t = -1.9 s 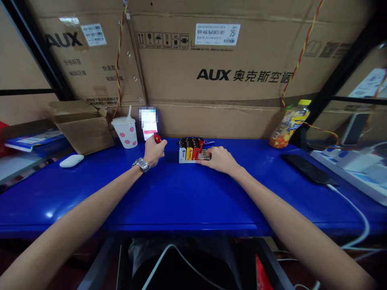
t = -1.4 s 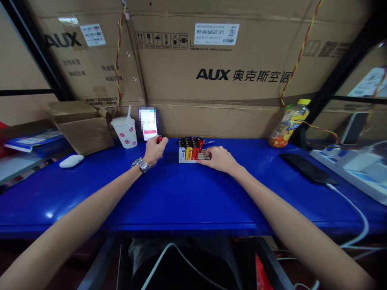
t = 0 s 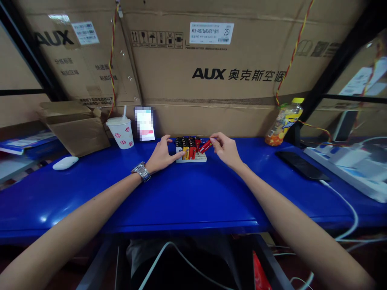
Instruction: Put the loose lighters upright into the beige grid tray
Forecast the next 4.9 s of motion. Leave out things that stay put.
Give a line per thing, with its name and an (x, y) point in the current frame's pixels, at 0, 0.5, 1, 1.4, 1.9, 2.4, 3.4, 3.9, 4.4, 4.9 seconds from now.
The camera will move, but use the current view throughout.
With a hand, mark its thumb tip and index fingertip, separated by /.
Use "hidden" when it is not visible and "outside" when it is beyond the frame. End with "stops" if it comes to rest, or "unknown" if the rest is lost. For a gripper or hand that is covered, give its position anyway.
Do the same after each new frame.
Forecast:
beige grid tray: (192, 157) (193, 160) (195, 173) (191, 173) (183, 156) (186, 154) (187, 154) (187, 154) (187, 154) (192, 159)
red lighter: (206, 147) (199, 148) (204, 163) (199, 163) (189, 146) (193, 145) (193, 144) (193, 144) (193, 144) hidden
red lighter: hidden hidden (186, 142) (197, 146) (213, 151) (207, 150) (215, 146) (219, 146) (210, 147) (201, 148)
red lighter: hidden hidden (193, 144) (204, 148) (220, 154) (212, 152) (215, 157) (215, 157) (215, 157) hidden
left hand: (183, 153)/(172, 137) (186, 165)/(182, 145) (180, 180)/(187, 158) (173, 178)/(184, 158) (174, 162)/(172, 146) (179, 159)/(175, 142) (180, 159)/(174, 142) (181, 159)/(174, 141) (181, 159)/(174, 140) (183, 164)/(179, 139)
right hand: (211, 138)/(210, 140) (205, 143)/(203, 143) (200, 145)/(194, 139) (193, 149)/(184, 144) (215, 156)/(212, 149) (207, 153)/(209, 152) (211, 138)/(213, 147) (219, 133)/(217, 147) unknown

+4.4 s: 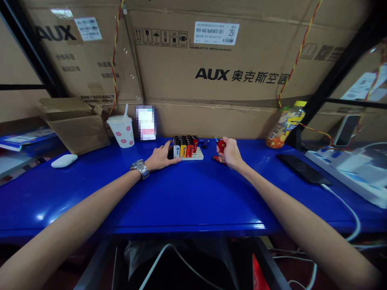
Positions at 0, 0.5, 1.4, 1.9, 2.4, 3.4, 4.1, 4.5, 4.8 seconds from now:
red lighter: (212, 148) (203, 149) (200, 153) (200, 152) (200, 152) (200, 152) hidden hidden hidden
red lighter: (216, 159) hidden hidden (218, 154) (217, 146) (216, 151) (201, 153) stops

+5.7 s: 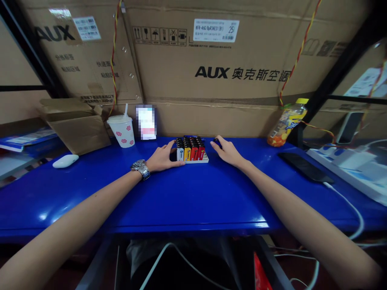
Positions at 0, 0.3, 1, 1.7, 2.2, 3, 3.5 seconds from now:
beige grid tray: (193, 158) (193, 158) (193, 158) (192, 160) (192, 161) (189, 165) (189, 162)
red lighter: (201, 153) (201, 153) (201, 153) (200, 155) (200, 157) (196, 162) (197, 158)
blue lighter: (217, 143) (220, 146) (220, 145) (213, 144) (205, 148) stops
left hand: (184, 163)/(179, 138) (184, 163)/(180, 139) (184, 163)/(179, 139) (184, 165)/(180, 139) (184, 166)/(180, 139) (176, 169)/(180, 142) (178, 166)/(179, 142)
right hand: (211, 143)/(214, 146) (210, 143)/(223, 151) (215, 146)/(223, 150) (207, 140)/(210, 144) (203, 143)/(210, 149) (187, 138)/(184, 135) unknown

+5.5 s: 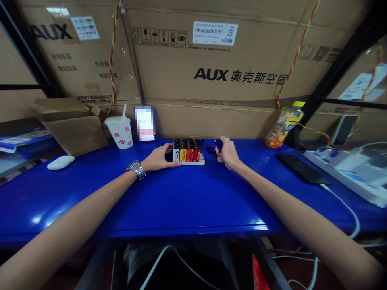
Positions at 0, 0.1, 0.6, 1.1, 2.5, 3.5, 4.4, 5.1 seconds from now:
blue lighter: (218, 145) (218, 144) (205, 146) (202, 148) (202, 148) (202, 148) (202, 148) hidden
blue lighter: hidden hidden hidden (216, 153) (213, 152) (220, 145) (213, 144) (203, 150)
right hand: (220, 133)/(215, 144) (220, 132)/(215, 144) (206, 142)/(206, 144) (213, 140)/(214, 138) (209, 153)/(209, 151) (222, 134)/(218, 144) (209, 140)/(211, 143) (206, 146)/(207, 142)

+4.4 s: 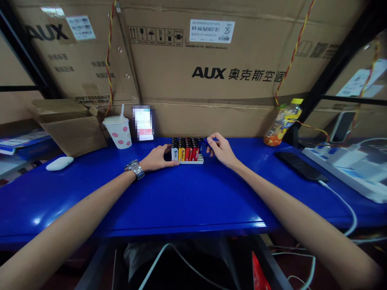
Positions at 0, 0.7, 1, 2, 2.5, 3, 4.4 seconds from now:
blue lighter: (211, 143) (202, 149) (201, 149) (201, 149) (201, 149) (201, 149) hidden
blue lighter: hidden hidden (221, 153) (213, 146) (215, 148) (214, 147) (201, 151)
right hand: (207, 138)/(209, 142) (205, 145)/(206, 141) (223, 157)/(217, 153) (210, 136)/(210, 151) (217, 139)/(213, 150) (215, 137)/(211, 149) (208, 141)/(207, 138)

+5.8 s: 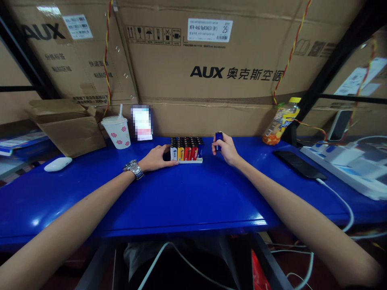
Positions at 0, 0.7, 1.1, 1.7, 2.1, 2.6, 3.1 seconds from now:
blue lighter: (218, 139) (217, 144) (214, 139) (201, 152) stops
left hand: (179, 163)/(173, 150) (179, 163)/(173, 150) (179, 163)/(173, 149) (179, 163)/(173, 149) (178, 151)/(173, 139) (169, 133)/(175, 139) (206, 153)/(207, 138)
right hand: (213, 143)/(216, 140) (219, 134)/(216, 145) (210, 134)/(211, 138) (202, 145)/(205, 143) (208, 137)/(205, 137) (203, 138)/(197, 135) (210, 135)/(206, 134)

